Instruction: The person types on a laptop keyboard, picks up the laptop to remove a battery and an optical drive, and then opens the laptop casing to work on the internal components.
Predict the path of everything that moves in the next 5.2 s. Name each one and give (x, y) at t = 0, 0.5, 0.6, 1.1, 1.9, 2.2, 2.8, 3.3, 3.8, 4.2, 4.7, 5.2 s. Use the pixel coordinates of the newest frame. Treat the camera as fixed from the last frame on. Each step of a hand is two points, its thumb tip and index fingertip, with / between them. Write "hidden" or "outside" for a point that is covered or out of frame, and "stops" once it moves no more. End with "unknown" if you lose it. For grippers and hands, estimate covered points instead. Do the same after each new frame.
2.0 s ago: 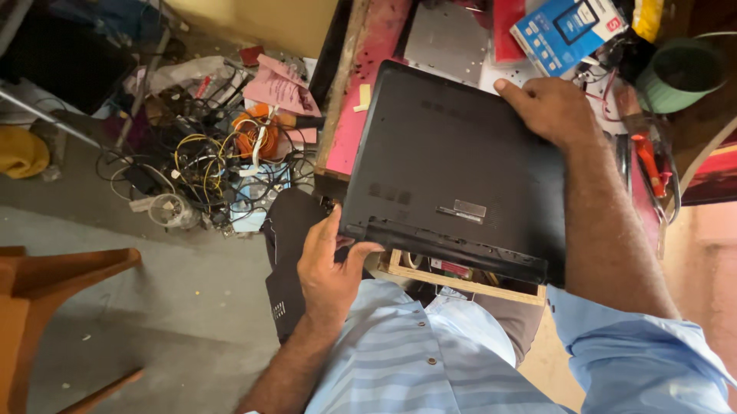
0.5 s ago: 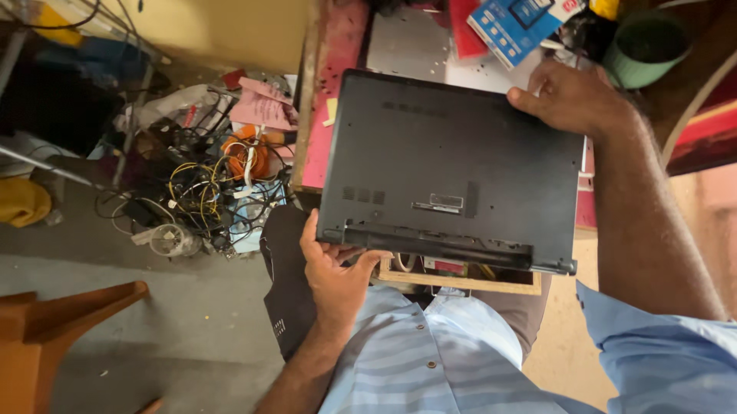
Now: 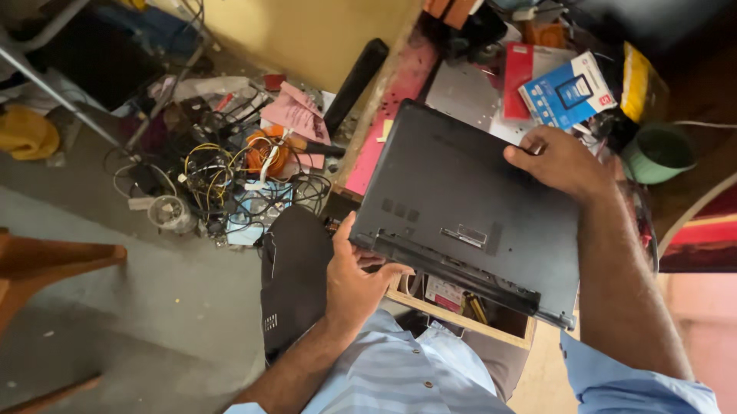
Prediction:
black Dell laptop: (472, 213) (467, 210) (466, 210) (456, 205) (445, 206) (443, 200) (472, 192) (479, 196) (488, 205) stops
left hand: (408, 265)/(353, 214) (414, 269)/(359, 216) (415, 269)/(360, 216) (415, 270)/(359, 215) (406, 272)/(350, 215) (386, 249)/(358, 219) (370, 213)/(361, 215) (370, 210)/(361, 218) (373, 205)/(364, 214) stops
right hand: (507, 155)/(526, 153) (491, 143)/(522, 146) (485, 143)/(514, 145) (444, 125)/(464, 118) (395, 106)/(418, 104) (397, 95)/(421, 99) (550, 207)/(581, 192) (524, 297)/(579, 268) (528, 296)/(589, 288) (525, 297)/(588, 291) (551, 293)/(581, 274) (552, 293)/(584, 279)

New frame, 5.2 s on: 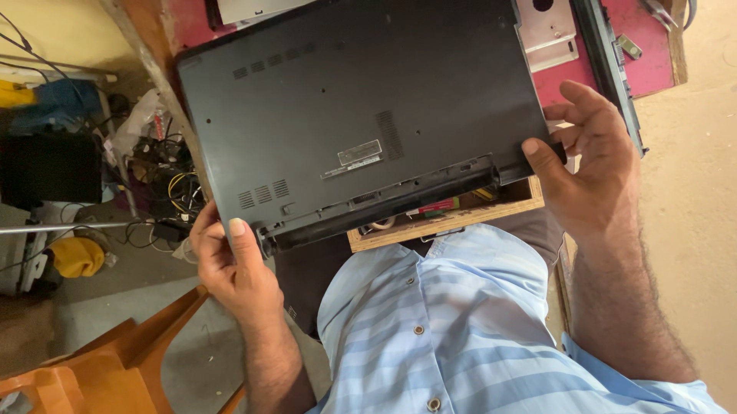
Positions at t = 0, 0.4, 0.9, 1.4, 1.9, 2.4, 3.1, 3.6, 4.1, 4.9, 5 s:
black Dell laptop: (368, 117) (370, 116) (369, 116) (368, 118) (361, 120) (371, 129) (366, 140) (365, 153) (405, 192) (415, 222) (408, 226)
left hand: (237, 222)/(244, 223) (247, 218)/(246, 229) (251, 213)/(244, 230) (248, 215)/(243, 233) (231, 221)/(231, 226) (220, 226)/(227, 229) (207, 229)/(216, 239) (225, 270)/(187, 261) (389, 228)/(368, 206) (367, 200)/(351, 204) (363, 209)/(347, 213)
right hand: (528, 145)/(564, 96) (523, 148)/(553, 115) (511, 159)/(545, 125) (516, 164)/(560, 119) (517, 182)/(582, 152) (522, 189)/(588, 173) (518, 211)/(581, 197) (499, 220)/(564, 198) (521, 233)/(598, 209) (520, 229)/(498, 222) (529, 239)/(503, 223)

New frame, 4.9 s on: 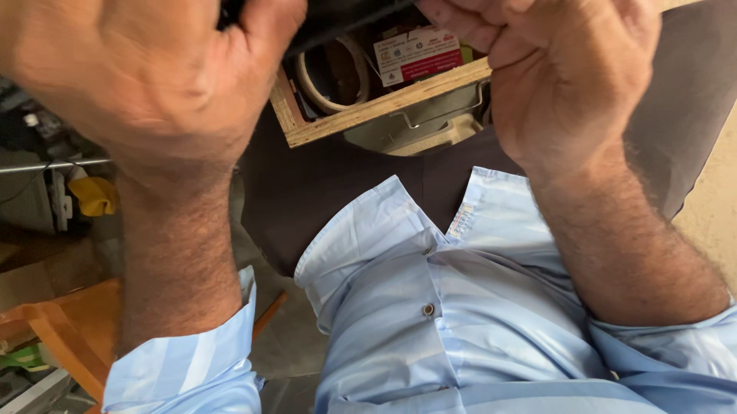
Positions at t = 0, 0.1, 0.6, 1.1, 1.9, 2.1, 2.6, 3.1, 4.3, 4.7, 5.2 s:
black Dell laptop: (340, 14) (320, 14) outside outside outside outside outside outside outside outside outside
left hand: outside outside/(210, 4) (191, 14)/outside outside outside outside outside outside (332, 10)/outside (327, 15)/outside (81, 57)/(74, 50)
right hand: outside outside (589, 3)/outside (445, 61)/outside (433, 44)/outside (434, 52)/outside (430, 79)/outside (423, 89)/outside (435, 71)/outside (450, 43)/outside outside

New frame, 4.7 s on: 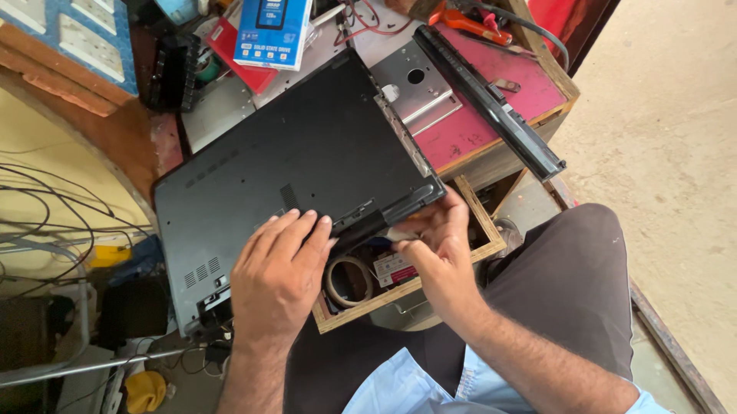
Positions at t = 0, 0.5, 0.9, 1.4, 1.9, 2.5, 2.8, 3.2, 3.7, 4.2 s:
black Dell laptop: (294, 184) (292, 186) (291, 187) (307, 200) (308, 194) (305, 198) (304, 202) (315, 261) (281, 297) (226, 231)
left hand: (332, 244)/(322, 223) (184, 277)/(177, 271) (178, 276)/(171, 268) (195, 282)/(187, 274) (210, 293)/(183, 288) (219, 279)/(188, 276) (228, 281)/(188, 283) (223, 328)/(212, 310) (194, 379)/(182, 362) (97, 313)/(73, 315)
right hand: (406, 243)/(432, 184) (389, 218)/(422, 159) (390, 224)/(428, 163) (389, 234)/(445, 189) (423, 195)/(449, 168) (425, 189)/(432, 149) (430, 193)/(430, 147) (452, 246)/(440, 189) (428, 250)/(411, 204) (387, 111)/(369, 72)

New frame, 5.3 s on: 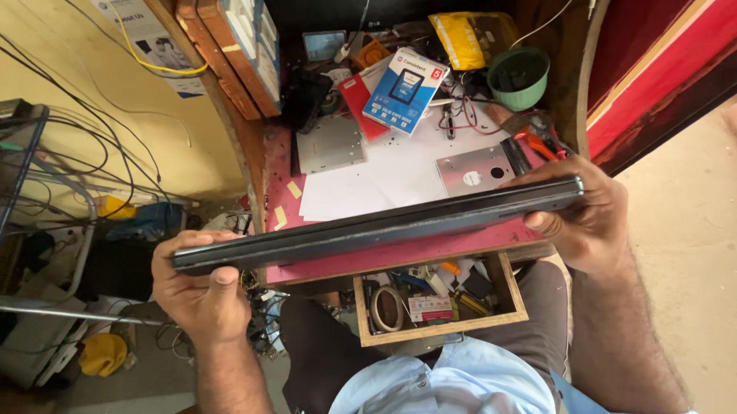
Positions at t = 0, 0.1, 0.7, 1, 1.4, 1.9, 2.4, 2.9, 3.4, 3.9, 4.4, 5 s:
black Dell laptop: (380, 224) (380, 225) (361, 235) (383, 242) (394, 293) (363, 256) (374, 252) (382, 245) (386, 246) (386, 237) (391, 236) (409, 238)
silver metal drive caddy: (476, 171) (476, 171) (476, 171) (476, 171) (476, 171) (476, 171) (476, 171) (476, 171) (476, 171) (476, 171) (476, 171) (592, 133)
left hand: (229, 269)/(197, 240) (231, 267)/(203, 244) (233, 265)/(205, 247) (239, 307)/(204, 274) (224, 405)/(214, 383) (164, 397)/(195, 359) (175, 384)/(244, 353) (228, 356)/(270, 338) (343, 331)/(292, 301) (388, 315)/(354, 283) (384, 305)/(359, 281) (398, 300)/(397, 275)
right hand: (526, 219)/(527, 185) (523, 217)/(526, 182) (480, 233)/(488, 193) (537, 250)/(533, 209) (532, 316)/(537, 290) (503, 290)/(503, 278) (501, 288)/(508, 271) (500, 281)/(500, 273) (490, 301)/(481, 287) (519, 293)/(520, 252) (513, 214)/(495, 129) (633, 126)/(639, 126)

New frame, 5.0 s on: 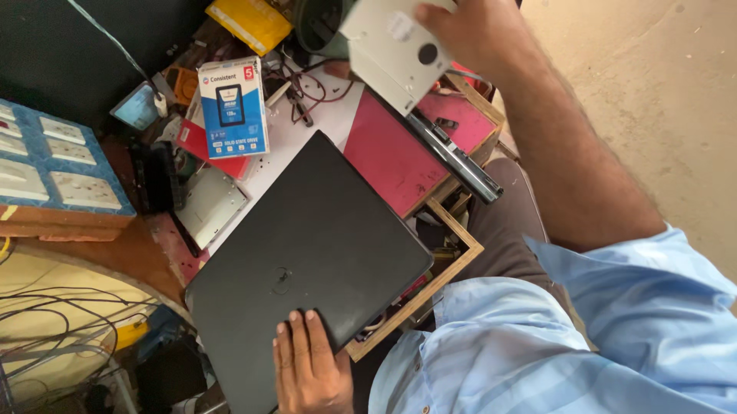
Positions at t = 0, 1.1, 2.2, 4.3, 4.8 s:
black Dell laptop: (299, 270) (279, 299) (259, 300) (241, 281) (250, 273)
silver metal drive caddy: (397, 44) (293, 156) stops
left hand: (327, 330)/(308, 314) (321, 335)/(312, 322) (284, 384)/outside (252, 393)/(224, 386) (250, 400)/(223, 391)
right hand: (414, 20)/(424, 12) (370, 295)/(344, 262) (341, 337)/(308, 344) (237, 184)/(213, 175) (290, 204)/(262, 207)

